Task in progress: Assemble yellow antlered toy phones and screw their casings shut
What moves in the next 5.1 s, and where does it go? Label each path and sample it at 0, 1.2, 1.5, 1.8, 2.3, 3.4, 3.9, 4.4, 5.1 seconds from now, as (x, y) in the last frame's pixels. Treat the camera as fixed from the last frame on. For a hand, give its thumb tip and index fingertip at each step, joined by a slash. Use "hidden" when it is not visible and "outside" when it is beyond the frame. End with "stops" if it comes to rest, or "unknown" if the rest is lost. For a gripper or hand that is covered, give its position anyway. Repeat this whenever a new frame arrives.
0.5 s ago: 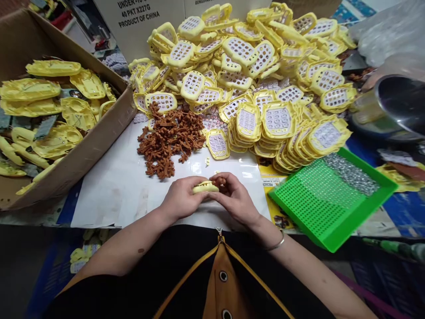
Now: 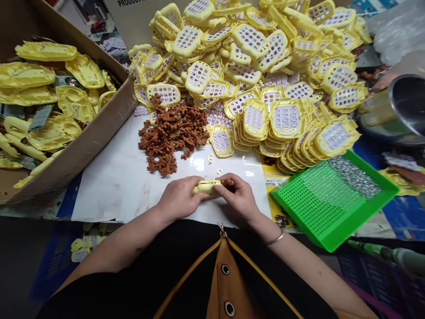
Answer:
yellow toy phone with brown antlers: (208, 186) (204, 186) (200, 186) (203, 166) (207, 181) (213, 178) (228, 177) (289, 214) (312, 213)
electric screwdriver: (398, 257) (398, 257) (398, 257) (398, 257) (398, 257) (398, 257) (398, 257) outside outside
left hand: (206, 194)/(207, 185) (197, 195)/(203, 183) (193, 192)/(204, 183) (196, 182)/(198, 173) (221, 186)/(209, 165) (220, 172)/(214, 168) (215, 158)/(226, 164) (300, 208)/(296, 200) (338, 217)/(325, 210)
right hand: (214, 187)/(217, 184) (209, 190)/(208, 176) (196, 189)/(199, 185) (212, 187)/(222, 174) (199, 196)/(207, 162) (208, 193)/(218, 163) (228, 203)/(232, 170) outside outside

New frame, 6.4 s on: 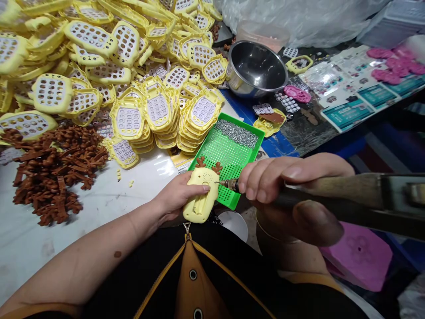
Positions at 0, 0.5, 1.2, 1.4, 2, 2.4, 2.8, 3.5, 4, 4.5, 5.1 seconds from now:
yellow toy phone with brown antlers: (201, 195) (201, 194) (200, 192) (201, 191) (199, 195) (200, 195) (199, 197) (201, 198) (198, 185) (200, 183) (198, 174)
electric screwdriver: hidden (319, 190) (334, 156) (334, 152) (339, 150) hidden hidden hidden (353, 176) (337, 157) hidden
left hand: (215, 189)/(214, 180) (216, 188)/(216, 182) (213, 184)/(215, 177) (213, 184)/(215, 178) (215, 187)/(213, 183) (218, 189)/(213, 185) (217, 191)/(212, 185) (219, 197)/(215, 190) (209, 174)/(208, 169) (209, 174)/(208, 167) (204, 167)/(200, 158)
right hand: (297, 209)/(292, 182) (262, 203)/(262, 194) (269, 159)/(273, 149) (263, 158)/(270, 147) (259, 156)/(262, 147) (317, 206)/(308, 185) (281, 184)/(279, 169) (252, 232)/(252, 217) (274, 167)/(283, 154) (261, 159)/(264, 149) (292, 183)/(296, 169)

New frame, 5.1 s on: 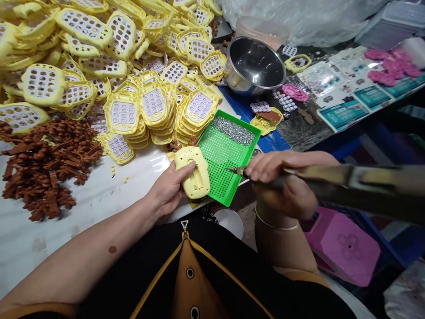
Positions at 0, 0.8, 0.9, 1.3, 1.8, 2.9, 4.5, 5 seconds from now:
yellow toy phone with brown antlers: (192, 171) (193, 172) (193, 172) (195, 172) (195, 173) (191, 171) (98, 230) (66, 265)
electric screwdriver: (339, 184) hidden hidden hidden (308, 166) hidden hidden hidden
left hand: (198, 164)/(195, 156) (201, 164)/(196, 157) (203, 165)/(198, 157) (204, 166)/(199, 156) (205, 165)/(199, 154) (198, 161)/(192, 155) (82, 218)/(91, 225) (58, 278)/(66, 240)
right hand: (282, 178)/(285, 164) (259, 248)/(254, 226) (253, 250)/(250, 229) (275, 255)/(263, 228) (258, 168)/(260, 155) (292, 289)/(277, 255) outside/(150, 298) (82, 288)/(76, 243)

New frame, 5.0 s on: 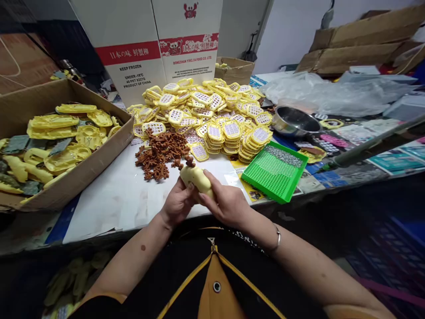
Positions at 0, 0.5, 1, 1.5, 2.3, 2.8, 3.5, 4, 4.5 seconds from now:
yellow toy phone with brown antlers: (197, 180) (196, 192) (193, 191) hidden hidden hidden hidden hidden hidden
open yellow phone back casing: hidden hidden hidden hidden (74, 133) (168, 165) (159, 160) (181, 175) (188, 179)
green and brown circuit board: hidden hidden hidden hidden hidden (176, 186) (177, 189) (188, 192) (194, 204)
left hand: (195, 182)/(195, 170) (192, 199)/(195, 191) (189, 195)/(191, 193) (75, 181)/(78, 176) (63, 119)/(49, 119) (166, 162)/(172, 153) (131, 160)/(171, 150) (169, 177)/(190, 170) (178, 177)/(199, 185)
right hand: (204, 194)/(206, 169) (200, 196)/(200, 190) (199, 192)/(196, 181) (187, 210)/(185, 210) (160, 197)/(159, 198) (180, 166)/(178, 178) (195, 192)/(186, 179) (201, 180)/(196, 173) (200, 175)/(196, 170)

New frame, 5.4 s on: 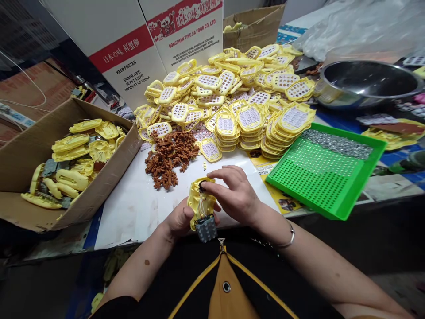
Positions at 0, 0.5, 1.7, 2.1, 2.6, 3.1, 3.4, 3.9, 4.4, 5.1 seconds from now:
green and brown circuit board: (207, 229) (209, 217) (206, 196) (208, 171) (211, 173) (217, 175) (218, 180) (218, 182) (218, 180) (221, 183)
left hand: (187, 211)/(216, 208) (199, 199)/(208, 190) (201, 186)/(198, 187) (208, 198)/(204, 190) (213, 195)/(207, 185) (211, 193)/(206, 187) (209, 193)/(207, 188) (209, 191)/(207, 189) (208, 196)/(211, 190) (207, 191)/(209, 189)
right hand: (211, 189)/(202, 187) (206, 191)/(202, 185) (209, 197)/(210, 192) (205, 171)/(211, 172) (206, 171)/(213, 172) (216, 179)/(222, 176) (217, 181)/(222, 169) (217, 181)/(218, 177) (214, 173)/(214, 168) (219, 184)/(213, 180)

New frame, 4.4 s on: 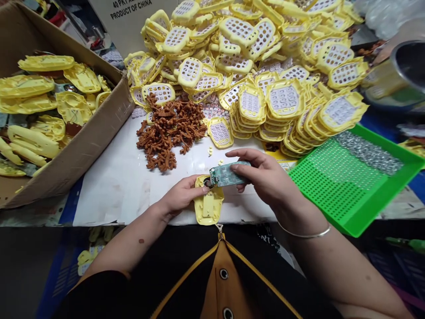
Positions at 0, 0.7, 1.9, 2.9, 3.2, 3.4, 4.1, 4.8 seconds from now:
open yellow phone back casing: (209, 200) (207, 194) (202, 188) (201, 189) (202, 182) (206, 183) (206, 180) (248, 177)
green and brown circuit board: (230, 174) (233, 178) (204, 189) (203, 191) (203, 183) (206, 183) (206, 181) (247, 179)
left hand: (213, 190)/(215, 182) (211, 184)/(212, 179) (202, 181)/(206, 173) (203, 185)/(203, 173) (212, 186)/(205, 166) (216, 185)/(210, 169) (216, 183)/(207, 166) (267, 186)/(252, 165)
right hand: (228, 165)/(225, 158) (230, 179)/(222, 172) (207, 200)/(202, 188) (202, 208)/(198, 182) (200, 202)/(199, 173) (213, 190)/(207, 167) (214, 188)/(206, 167) unknown

